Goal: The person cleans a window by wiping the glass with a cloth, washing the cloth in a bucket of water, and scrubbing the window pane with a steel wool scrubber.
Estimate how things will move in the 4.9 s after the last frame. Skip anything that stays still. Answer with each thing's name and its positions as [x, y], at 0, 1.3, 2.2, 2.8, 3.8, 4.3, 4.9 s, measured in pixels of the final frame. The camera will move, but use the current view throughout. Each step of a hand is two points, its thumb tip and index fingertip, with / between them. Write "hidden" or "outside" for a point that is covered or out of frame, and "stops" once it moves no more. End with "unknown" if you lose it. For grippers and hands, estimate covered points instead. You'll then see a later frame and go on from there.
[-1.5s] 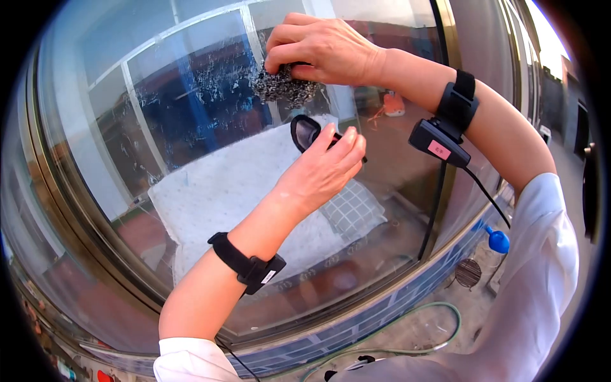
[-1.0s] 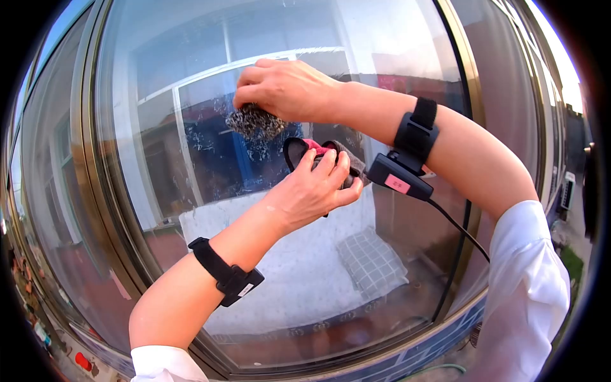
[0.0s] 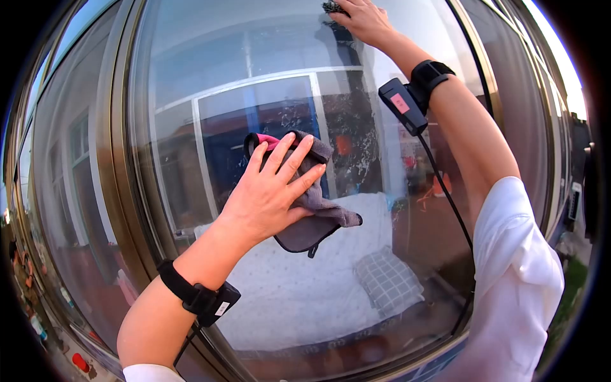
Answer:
steel wool scrubber: [333, 8] hidden hidden [251, 188] hidden hidden [214, 152]
gray and pink cloth: [304, 194] [280, 208] [238, 256] [215, 274] [275, 288] [304, 292] [273, 280]
left hand: [307, 211]/[321, 168] [283, 231]/[295, 195] [246, 271]/[251, 241] [217, 292]/[228, 263] unknown
right hand: [324, 20]/[325, 8] [305, 55]/[299, 35] [236, 70]/[228, 48] [264, 220]/[236, 208] unknown

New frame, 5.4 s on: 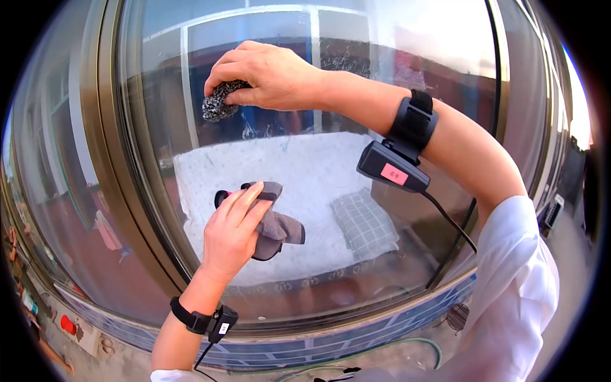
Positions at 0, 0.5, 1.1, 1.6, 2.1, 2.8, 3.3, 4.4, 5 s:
steel wool scrubber: [221, 101] [178, 246] [288, 194] [238, 109] [289, 27] [348, 99] [391, 59] [420, 89] [393, 187]
gray and pink cloth: [265, 222] [284, 273] [198, 235] [201, 289] [217, 312] [244, 310] [260, 309] [287, 295] [275, 304]
left hand: [252, 223]/[265, 202] [259, 248]/[274, 239] [169, 228]/[177, 214] [185, 278]/[190, 264] [205, 305]/[209, 291] [232, 299]/[237, 288] [249, 298]/[255, 291] [280, 283]/[286, 278] [266, 293]/[273, 282]
right hand: [229, 101]/[213, 92] [189, 242]/[173, 232] [307, 185]/[276, 201] [260, 119]/[228, 119] [298, 59]/[269, 47] [357, 120]/[339, 100] [388, 94]/[375, 71] [415, 120]/[407, 96] [399, 187]/[381, 183]

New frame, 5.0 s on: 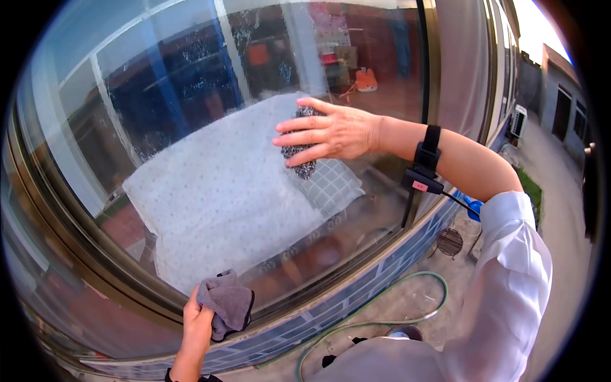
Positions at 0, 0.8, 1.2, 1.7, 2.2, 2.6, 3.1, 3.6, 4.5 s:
steel wool scrubber: [302, 143] [221, 128] [162, 120] [164, 158] [110, 70] [78, 102] [125, 168] [180, 206] [181, 178]
gray and pink cloth: [226, 304] [225, 302] [248, 233] [285, 195] [148, 263] [138, 297] [127, 281] [191, 301] [194, 245]
left hand: [213, 295]/[217, 282] [212, 293]/[216, 283] [234, 220]/[243, 202] [246, 166]/[261, 157] [120, 262]/[128, 248] [115, 297]/[118, 284] [111, 277]/[109, 261] [169, 267]/[178, 252] [185, 197]/[161, 189]
right hand: [312, 140]/[283, 144] [228, 119]/[192, 124] [173, 125]/[148, 120] [184, 156]/[154, 157] [136, 86]/[103, 90] [99, 113]/[75, 118] [149, 169]/[117, 178] [196, 202]/[171, 216] [121, 129]/[100, 116]

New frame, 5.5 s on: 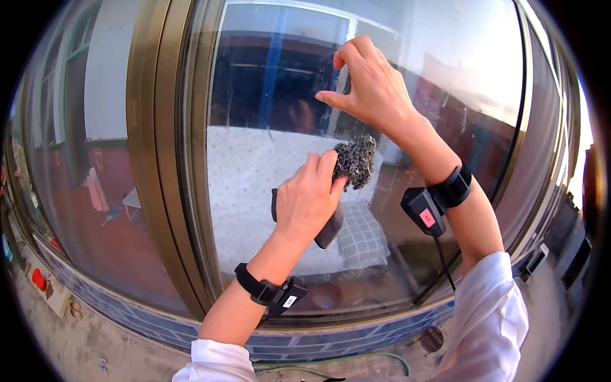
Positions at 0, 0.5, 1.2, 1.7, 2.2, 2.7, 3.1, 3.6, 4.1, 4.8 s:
steel wool scrubber: [354, 162] [355, 162] [353, 164] [355, 162] [354, 164] [356, 203] [356, 203] [358, 199] [346, 246] [315, 244]
gray and pink cloth: [323, 223] [324, 225] [323, 225] [323, 225] [322, 226] [322, 252] [323, 252] [327, 246] [342, 284] [326, 304]
left hand: [341, 179]/[331, 159] [342, 179]/[332, 159] [342, 178]/[332, 159] [341, 179]/[331, 160] [341, 180]/[331, 160] [341, 218]/[338, 199] [341, 218]/[338, 198] [340, 209]/[342, 195] [340, 233]/[334, 226] [305, 238]/[315, 230]
right hand: [329, 89]/[345, 66] [334, 95]/[340, 75] [324, 95]/[328, 93] [339, 79]/[345, 77] [344, 84]/[340, 75] [343, 87]/[335, 67] [343, 84]/[334, 64] [341, 109]/[324, 112] [282, 195]/[277, 182] [280, 290]/[261, 283]

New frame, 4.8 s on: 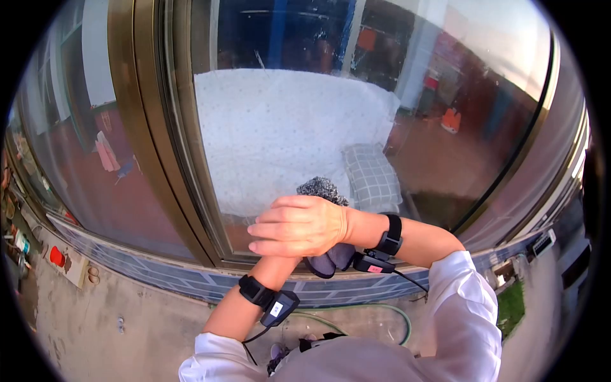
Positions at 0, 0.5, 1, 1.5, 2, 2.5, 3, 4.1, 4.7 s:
steel wool scrubber: [322, 192] [289, 149] [297, 156] [298, 154] [296, 154] [296, 156] [294, 151] [291, 132] [298, 148]
gray and pink cloth: [330, 260] [284, 198] [288, 202] [287, 200] [286, 201] [287, 204] [336, 212] [528, 19] outside
left hand: [311, 185]/[323, 175] [280, 164]/[266, 155] [283, 167]/[273, 157] [284, 166]/[273, 155] [282, 166]/[272, 155] [283, 168]/[272, 157] [303, 162]/[298, 158] [275, 151]/[267, 144] [279, 165]/[274, 157]
right hand: [280, 244]/[259, 237] [340, 71]/[331, 41] [340, 7]/outside [347, 4]/outside [348, 1]/outside [353, 18]/outside [359, 230]/[359, 193] unknown

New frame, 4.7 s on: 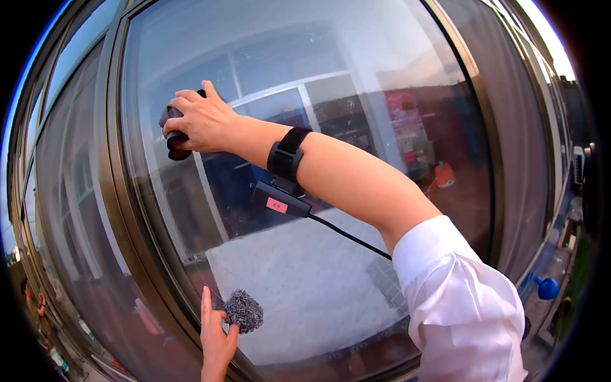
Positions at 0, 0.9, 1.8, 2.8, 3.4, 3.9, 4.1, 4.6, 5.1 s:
steel wool scrubber: [243, 311] [245, 315] [240, 329] [274, 329] [289, 322] [330, 315] [330, 320] [332, 316] [317, 320]
gray and pink cloth: [178, 129] [364, 15] [383, 38] [246, 207] [452, 133] [425, 133] [412, 236] [381, 232] [352, 232]
left hand: [235, 325]/[225, 321] [230, 327]/[224, 322] [229, 333]/[223, 326] [254, 338]/[251, 327] [267, 327]/[269, 314] [307, 322]/[311, 311] [309, 326]/[313, 316] [313, 325]/[315, 314] [297, 329]/[299, 319]
right hand: [181, 134]/[177, 117] [367, 17]/[367, 7] [362, 35]/[370, 23] [271, 226]/[249, 222] [443, 143]/[449, 125] [422, 160]/[419, 140] [419, 243]/[407, 240] [391, 242]/[377, 240] [365, 240]/[348, 239]

